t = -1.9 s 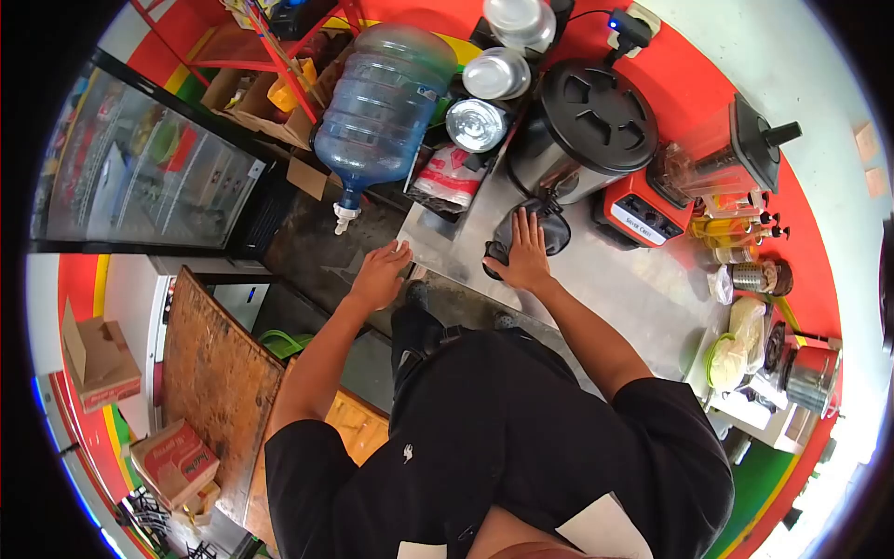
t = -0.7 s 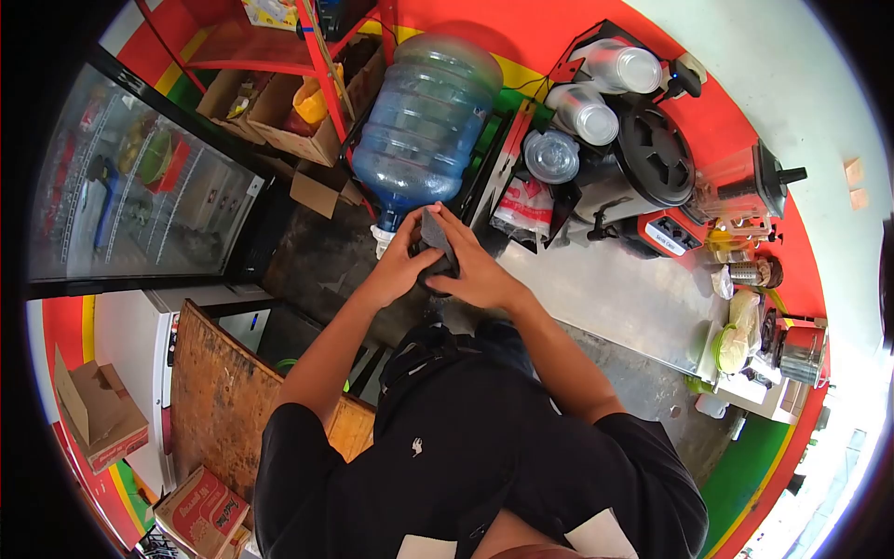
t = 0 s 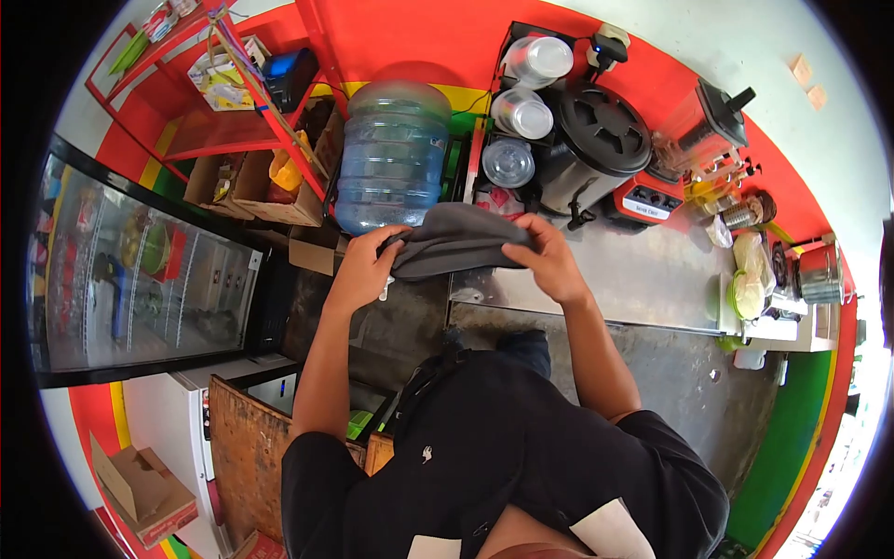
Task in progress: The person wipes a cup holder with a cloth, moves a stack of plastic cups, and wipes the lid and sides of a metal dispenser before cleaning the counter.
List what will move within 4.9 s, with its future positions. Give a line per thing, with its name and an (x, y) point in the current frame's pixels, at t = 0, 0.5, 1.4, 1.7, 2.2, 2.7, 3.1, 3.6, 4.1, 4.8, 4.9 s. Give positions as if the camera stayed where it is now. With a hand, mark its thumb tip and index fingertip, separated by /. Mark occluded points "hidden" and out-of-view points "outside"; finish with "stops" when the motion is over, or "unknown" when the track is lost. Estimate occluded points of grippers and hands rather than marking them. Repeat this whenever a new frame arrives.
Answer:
grey and green cloth: (454, 239) (452, 213) (476, 216) (481, 186) (545, 199) (458, 236) (450, 172) (403, 121) (470, 125) (469, 157) (462, 142)
left hand: (400, 245)/(404, 224) (339, 213)/(343, 197) (449, 243)/(432, 203) (504, 244)/(492, 197) (524, 206)/(515, 181) (469, 225)/(460, 202) (424, 188)/(437, 166) (402, 140)/(418, 132) (486, 133)/(469, 127) (489, 134)/(482, 142) (488, 122)/(483, 123)
right hand: (501, 254)/(502, 240) (574, 202)/(576, 172) (510, 202)/(481, 152) (518, 181)/(487, 132) (544, 167)/(525, 129) (492, 239)/(472, 234) (500, 192)/(480, 179) (539, 140)/(544, 126) (542, 144)/(564, 126) (568, 142)/(560, 147) (567, 140)/(559, 145)

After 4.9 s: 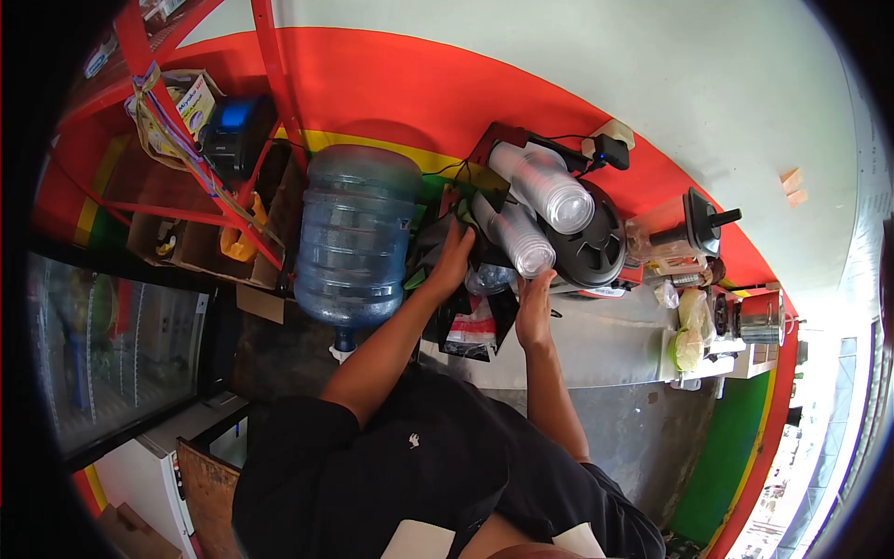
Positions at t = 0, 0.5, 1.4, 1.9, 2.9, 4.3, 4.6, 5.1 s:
grey and green cloth: (437, 238) (454, 208) (463, 185) (478, 193) (476, 198) (473, 158) (469, 150) (475, 151)
left hand: (470, 226)/(459, 210) (465, 216)/(466, 215) (470, 192)/(474, 190) (488, 217)/(493, 192) (482, 226)/(488, 206) (488, 162)/(491, 151) (487, 153)/(493, 144) (493, 171)/(498, 160)
right hand: (555, 267)/(539, 251) (526, 263)/(540, 237) (495, 249)/(541, 226) (495, 249)/(538, 226) (493, 249)/(537, 225) (480, 240)/(532, 220) stops

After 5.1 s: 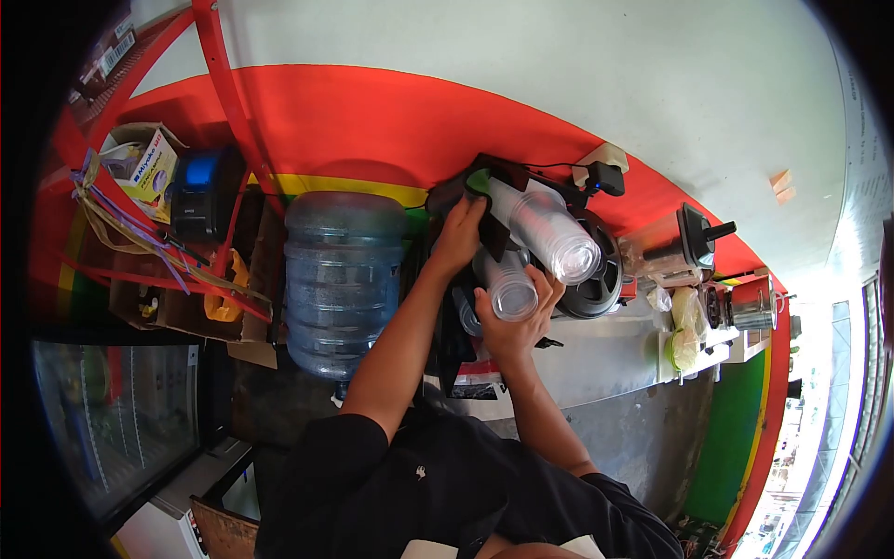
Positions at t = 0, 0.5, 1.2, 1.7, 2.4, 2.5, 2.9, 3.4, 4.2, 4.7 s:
grey and green cloth: (462, 189) (470, 187) (461, 189) (450, 191) (437, 222) (433, 226) (435, 222) (431, 248) (422, 267) (430, 215)
left hand: (484, 210)/(488, 195) (488, 209)/(492, 183) (472, 206)/(478, 196) (453, 195)/(462, 196) (437, 226)/(446, 230) (437, 232)/(446, 233) (440, 225)/(445, 225) (439, 246)/(445, 249) (440, 267)/(439, 260) (443, 215)/(444, 221)

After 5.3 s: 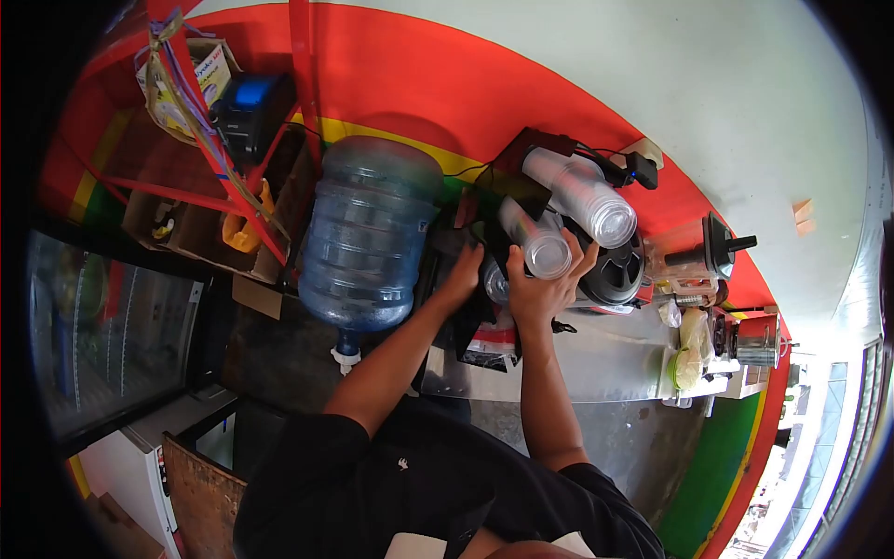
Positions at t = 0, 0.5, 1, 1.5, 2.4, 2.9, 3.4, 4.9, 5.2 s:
grey and green cloth: (457, 242) (468, 226) (457, 235) (470, 188) (472, 223) (473, 235) (477, 234) (480, 229) (471, 209)
left hand: (477, 246)/(476, 238) (493, 243)/(490, 225) (473, 240)/(473, 236) (478, 188)/(480, 191) (503, 248)/(495, 206) (502, 251)/(497, 214) (501, 250)/(503, 226) (493, 251)/(501, 226) (485, 204)/(497, 199)

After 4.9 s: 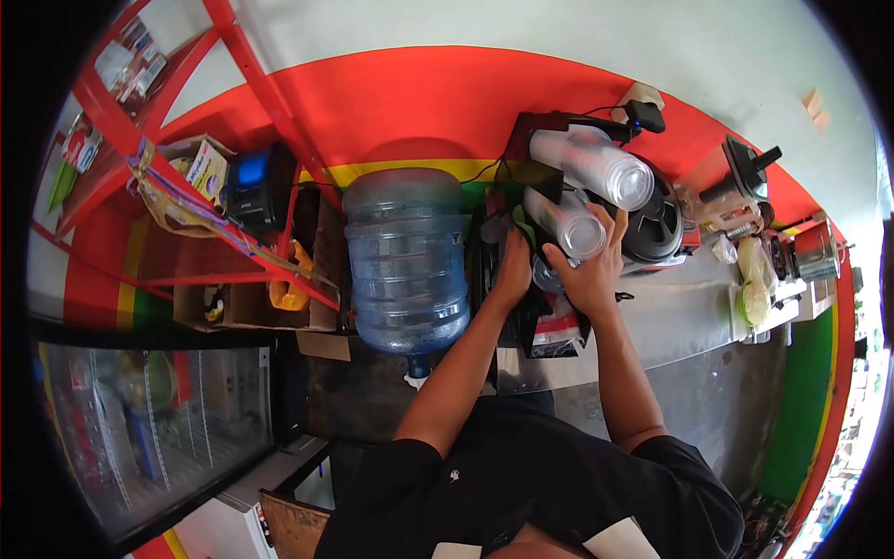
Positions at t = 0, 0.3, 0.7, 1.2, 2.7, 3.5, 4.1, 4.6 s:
grey and green cloth: (510, 225) (496, 207) (516, 151) (517, 242) (508, 283) (493, 236) (511, 298) (520, 326)
left hand: (529, 242)/(529, 216) (507, 198)/(519, 190) (526, 139)/(548, 150) (533, 232)/(542, 222) (514, 283)/(524, 289) (496, 233)/(509, 237) (509, 302)/(522, 295) (518, 304)/(530, 304)
right hand: (547, 248)/(594, 206) (547, 250)/(592, 207) (547, 251)/(593, 207) (549, 250)/(593, 206) (553, 258)/(603, 209) (530, 315)/(585, 264) (539, 314)/(583, 267) (542, 311)/(583, 268)

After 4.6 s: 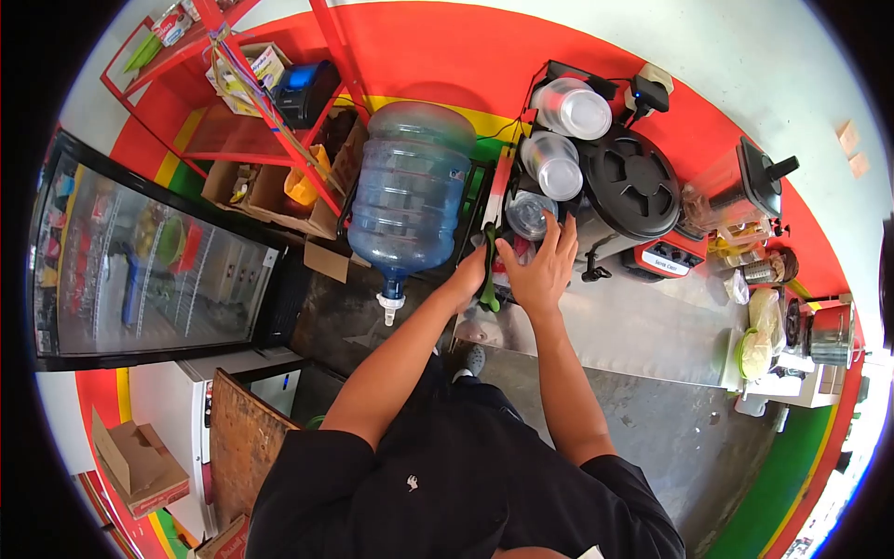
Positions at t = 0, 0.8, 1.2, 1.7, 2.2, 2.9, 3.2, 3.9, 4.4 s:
grey and green cloth: (487, 266) (489, 239) (500, 224) (497, 226) (486, 237) (498, 214) (491, 250) (486, 254) (487, 262)
left hand: (489, 242)/(505, 250) (491, 230)/(503, 224) (502, 214)/(510, 219) (497, 223)/(501, 224) (497, 220)/(504, 212) (500, 204)/(503, 202) (493, 223)/(499, 220) (500, 214)/(507, 224) (496, 223)/(499, 229)
right hand: (501, 243)/(550, 211) (495, 242)/(570, 212) (496, 243)/(566, 214) (494, 245)/(557, 219) (494, 261)/(580, 245) (487, 288)/(570, 255) (488, 288)/(568, 255) (493, 293)/(569, 255) (512, 280)/(567, 254)

